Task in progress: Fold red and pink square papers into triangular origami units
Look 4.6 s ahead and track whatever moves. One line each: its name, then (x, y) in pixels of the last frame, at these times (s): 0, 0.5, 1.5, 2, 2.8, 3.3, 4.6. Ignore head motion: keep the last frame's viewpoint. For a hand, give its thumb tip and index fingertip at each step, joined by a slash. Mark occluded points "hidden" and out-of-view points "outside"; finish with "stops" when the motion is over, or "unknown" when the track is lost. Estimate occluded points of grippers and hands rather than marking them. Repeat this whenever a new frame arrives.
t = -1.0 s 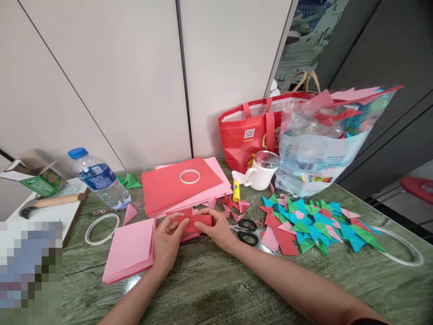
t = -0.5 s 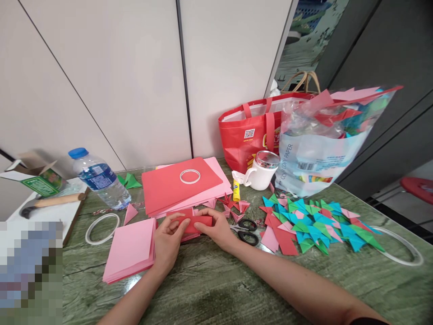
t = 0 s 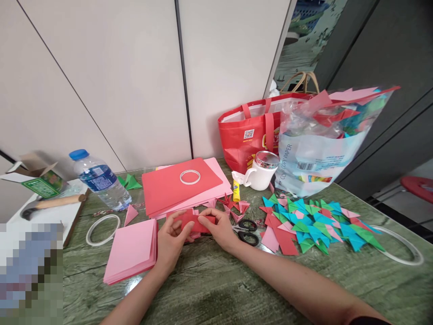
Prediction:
red origami paper square: (196, 223) (197, 222) (198, 221) (197, 220) (194, 219) (192, 218) (184, 219)
left hand: (195, 223)/(186, 213) (200, 227)/(193, 227) (191, 225)/(186, 207) (189, 224)/(194, 216) (185, 224)/(188, 216) (181, 221)/(182, 214) (188, 222)/(176, 205)
right hand: (200, 218)/(200, 220) (201, 216)/(201, 218) (201, 215)/(201, 215) (199, 217)/(202, 206) (194, 224)/(200, 220) (196, 221)/(203, 218) (195, 229)/(191, 212)

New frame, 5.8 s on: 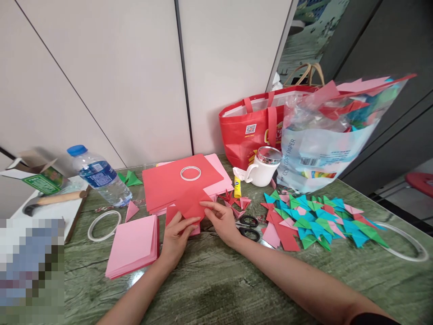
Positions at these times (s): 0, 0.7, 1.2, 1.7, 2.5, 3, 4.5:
left hand: (195, 223)/(200, 217) (189, 216)/(177, 197) (193, 220)/(186, 226) (193, 218)/(184, 225) (195, 219)/(192, 218) (195, 219)/(189, 223) (185, 215)/(185, 210)
right hand: (205, 209)/(199, 204) (197, 218)/(198, 207) (198, 218)/(198, 209) (198, 218)/(199, 210) (199, 216)/(195, 215) (199, 217)/(195, 215) (205, 220)/(191, 213)

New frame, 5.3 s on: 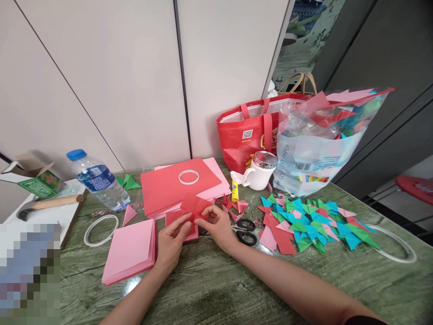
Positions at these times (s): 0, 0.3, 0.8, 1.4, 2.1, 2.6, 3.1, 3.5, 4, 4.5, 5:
left hand: (190, 224)/(190, 215) (194, 225)/(191, 215) (194, 227)/(191, 215) (193, 225)/(190, 213) (194, 225)/(189, 214) (193, 224)/(188, 213) (194, 223)/(187, 215) (194, 223)/(192, 226) stops
right hand: (195, 221)/(204, 217) (195, 220)/(204, 218) (195, 221)/(199, 219) (195, 220)/(196, 218) (195, 221)/(194, 218) (196, 222)/(201, 214) (195, 223)/(204, 202) (193, 224)/(196, 214) (193, 224)/(197, 218) (194, 222)/(192, 219) (192, 224)/(191, 220)

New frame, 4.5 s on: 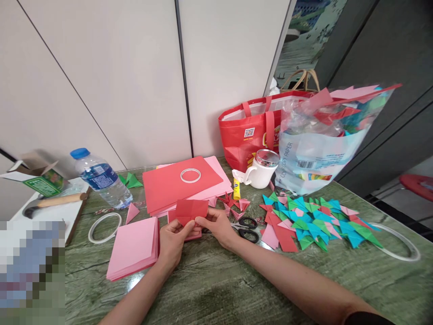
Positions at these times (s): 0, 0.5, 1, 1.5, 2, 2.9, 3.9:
left hand: (196, 222)/(194, 223) (197, 221)/(194, 222) (196, 220)/(192, 221) (200, 224)/(195, 219) (191, 217)/(194, 219) (180, 215)/(179, 208) (196, 224)/(190, 209)

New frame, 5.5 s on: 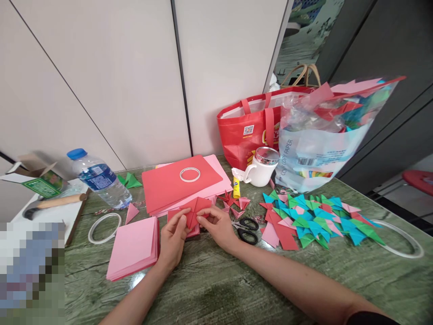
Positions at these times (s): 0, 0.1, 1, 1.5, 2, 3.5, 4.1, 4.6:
right hand: (198, 218)/(197, 216) (198, 218)/(197, 216) (197, 218)/(198, 217) (196, 223)/(196, 217) (203, 214)/(200, 214) (201, 215)/(201, 213) (204, 224)/(192, 217) (197, 232)/(194, 221)

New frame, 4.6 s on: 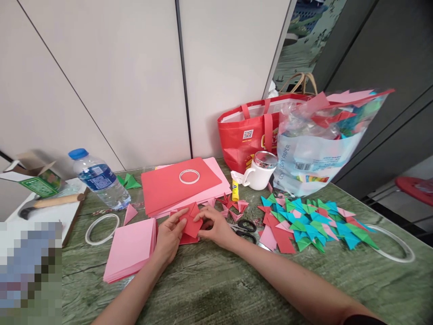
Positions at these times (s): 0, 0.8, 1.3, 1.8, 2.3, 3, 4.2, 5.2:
left hand: (189, 220)/(188, 208) (190, 221)/(189, 208) (194, 224)/(190, 207) (191, 221)/(187, 206) (194, 223)/(189, 206) (197, 225)/(189, 205) (198, 227)/(189, 206) (188, 220)/(175, 203)
right hand: (196, 233)/(193, 223) (195, 223)/(198, 224) (196, 220)/(201, 222) (196, 220)/(201, 221) (197, 219)/(198, 218) (199, 218)/(198, 216) (197, 221)/(198, 218) (200, 217)/(197, 213)

